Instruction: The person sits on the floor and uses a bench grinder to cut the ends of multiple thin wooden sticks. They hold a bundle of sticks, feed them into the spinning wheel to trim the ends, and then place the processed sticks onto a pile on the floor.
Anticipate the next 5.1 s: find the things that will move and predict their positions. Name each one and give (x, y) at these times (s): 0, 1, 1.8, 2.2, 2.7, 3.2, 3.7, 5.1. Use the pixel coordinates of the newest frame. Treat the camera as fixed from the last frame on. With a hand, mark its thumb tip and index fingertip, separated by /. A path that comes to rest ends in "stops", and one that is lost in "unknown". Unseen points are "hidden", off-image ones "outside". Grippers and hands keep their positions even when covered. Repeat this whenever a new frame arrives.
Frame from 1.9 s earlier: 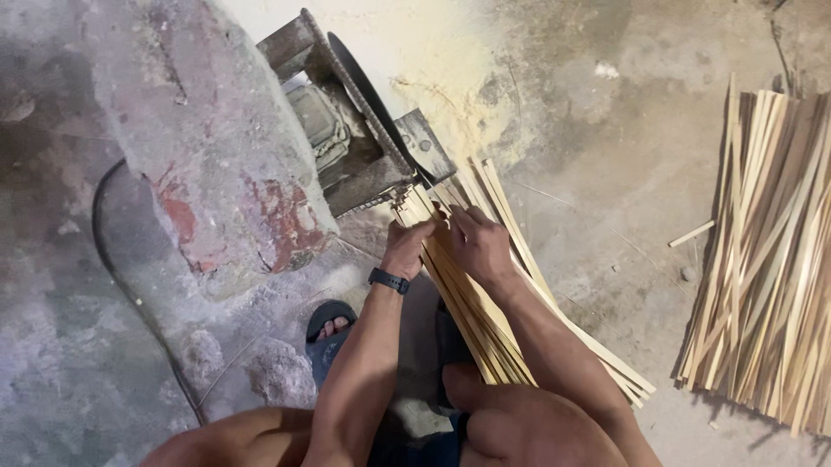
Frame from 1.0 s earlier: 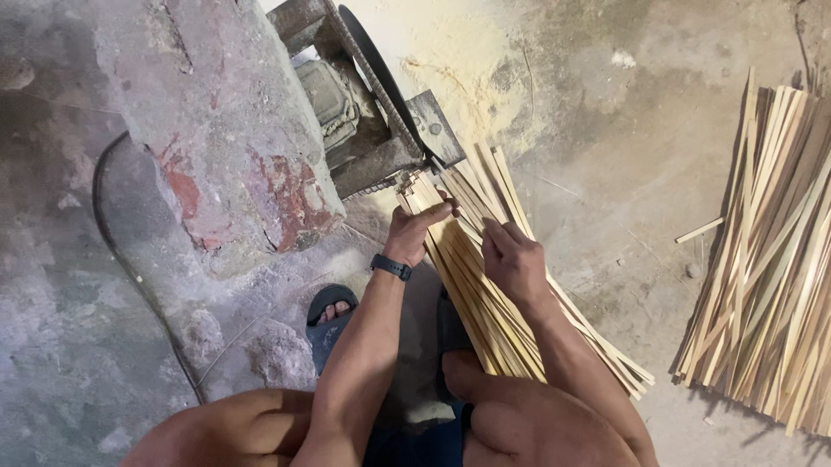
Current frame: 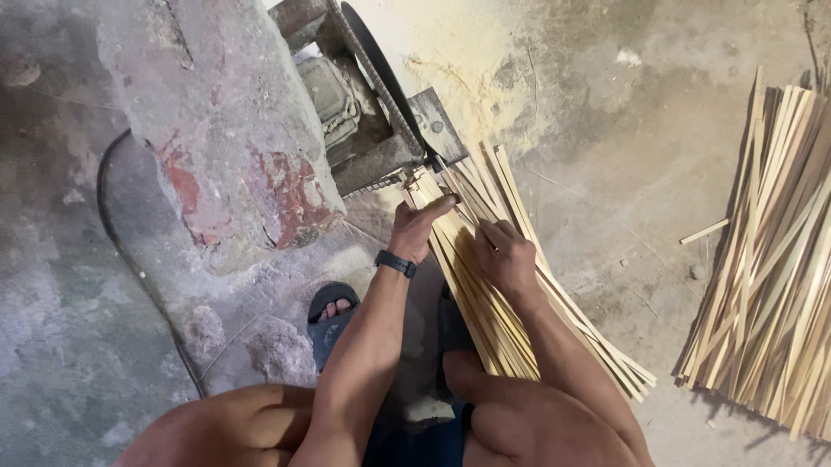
thin wooden stick: hidden (498, 267) (528, 264) hidden hidden hidden hidden hidden
left hand: (450, 204)/(449, 202) (443, 201)/(447, 195) (432, 201)/(440, 186) (444, 207)/(442, 205) (449, 205)/(447, 203) (437, 205)/(436, 210) (449, 205)/(447, 200) (442, 201)/(444, 208)
right hand: (479, 229)/(478, 217) (482, 258)/(482, 247) (513, 247)/(509, 236) (476, 222)/(473, 207) (489, 240)/(494, 226) (461, 201)/(459, 188) (480, 235)/(481, 218) (455, 200)/(455, 189)

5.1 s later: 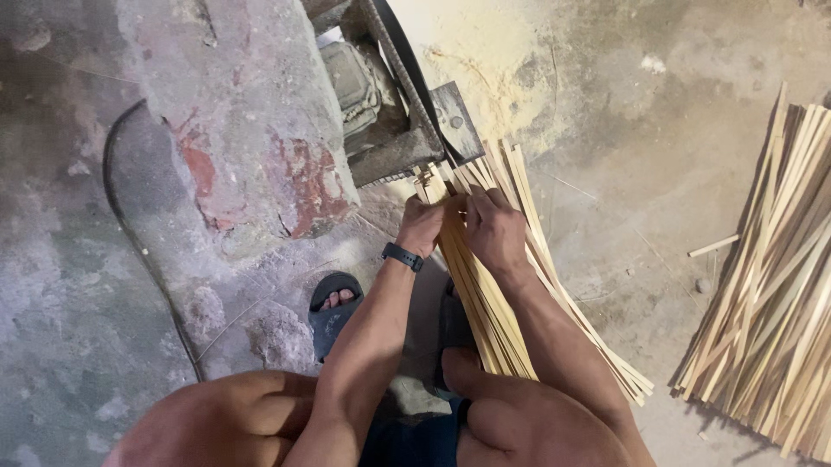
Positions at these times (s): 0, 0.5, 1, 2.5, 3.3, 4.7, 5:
right hand: (472, 200)/(472, 189) (490, 231)/(488, 217) (492, 221)/(489, 205) (471, 201)/(471, 191) (473, 201)/(471, 187) (475, 204)/(475, 188) (484, 212)/(480, 194)

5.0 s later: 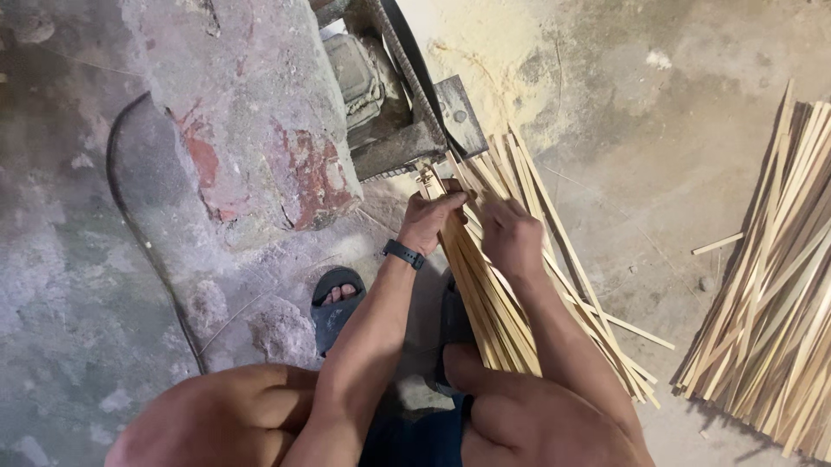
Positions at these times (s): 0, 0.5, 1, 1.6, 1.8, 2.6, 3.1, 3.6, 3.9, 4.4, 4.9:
left hand: (462, 198)/(462, 203) (459, 204)/(457, 209) (465, 205)/(461, 205) (453, 208)/(457, 203) (451, 205)/(445, 198) (450, 207)/(448, 210) (463, 207)/(463, 194) (460, 206)/(449, 210) (466, 205)/(464, 193) (461, 204)/(456, 209) (463, 206)/(468, 193)
right hand: (487, 207)/(484, 189) (487, 208)/(485, 192) (498, 238)/(503, 215) (482, 200)/(477, 181) (481, 200)/(477, 178) (474, 193)/(473, 182) (493, 225)/(493, 213) (493, 215)/(490, 202) (493, 231)/(494, 221) (489, 209)/(488, 196) (493, 238)/(491, 232)

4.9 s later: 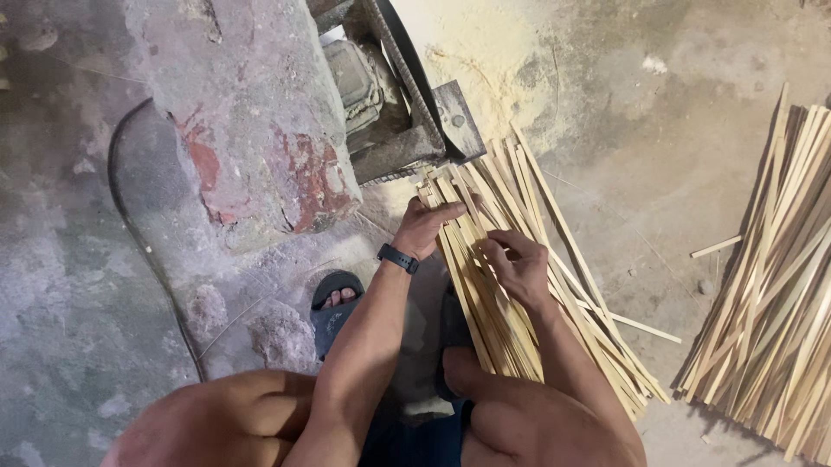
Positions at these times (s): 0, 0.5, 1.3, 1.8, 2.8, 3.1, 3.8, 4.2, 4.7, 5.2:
left hand: (461, 208)/(466, 196) (454, 201)/(447, 207) (457, 207)/(456, 203) (462, 203)/(457, 203) (459, 206)/(460, 189) (450, 207)/(450, 205) (455, 199)/(461, 194) (456, 205)/(452, 209) (462, 203)/(463, 201) (455, 201)/(453, 201)
right hand: (490, 240)/(489, 233) (480, 201)/(479, 192) (483, 208)/(481, 205) (496, 240)/(498, 223) (489, 220)/(487, 211) (474, 199)/(473, 185) (503, 243)/(504, 233) (475, 197)/(475, 196) (490, 237)/(491, 226) (473, 197)/(473, 186)

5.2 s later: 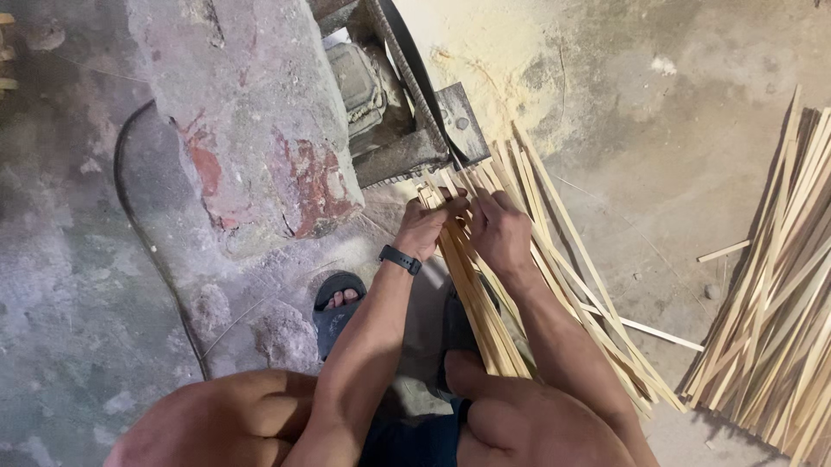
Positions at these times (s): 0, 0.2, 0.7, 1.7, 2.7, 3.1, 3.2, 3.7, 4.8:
right hand: (476, 201)/(476, 189) (480, 206)/(480, 197) (488, 217)/(486, 205) (475, 194)/(471, 182) (496, 233)/(497, 218) (490, 224)/(490, 216) (484, 209)/(484, 198) (501, 246)/(503, 232) (487, 215)/(485, 204)

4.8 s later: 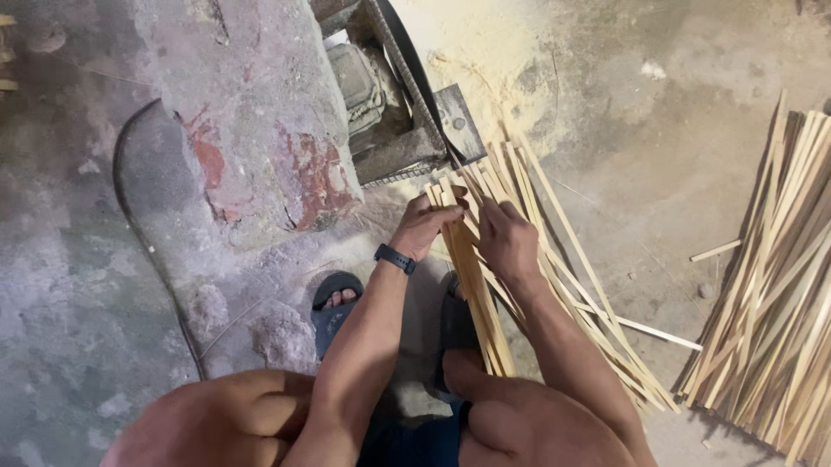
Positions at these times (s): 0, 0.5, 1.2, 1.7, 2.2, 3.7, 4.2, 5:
thin wooden stick: hidden hidden hidden hidden hidden hidden (488, 274) (512, 271)
right hand: (485, 211)/(483, 201) (493, 236)/(499, 223) (484, 207)/(482, 195) (483, 212)/(481, 197) (484, 269)/(494, 249) (476, 199)/(472, 199) (480, 248)/(483, 238) (493, 237)/(496, 222)

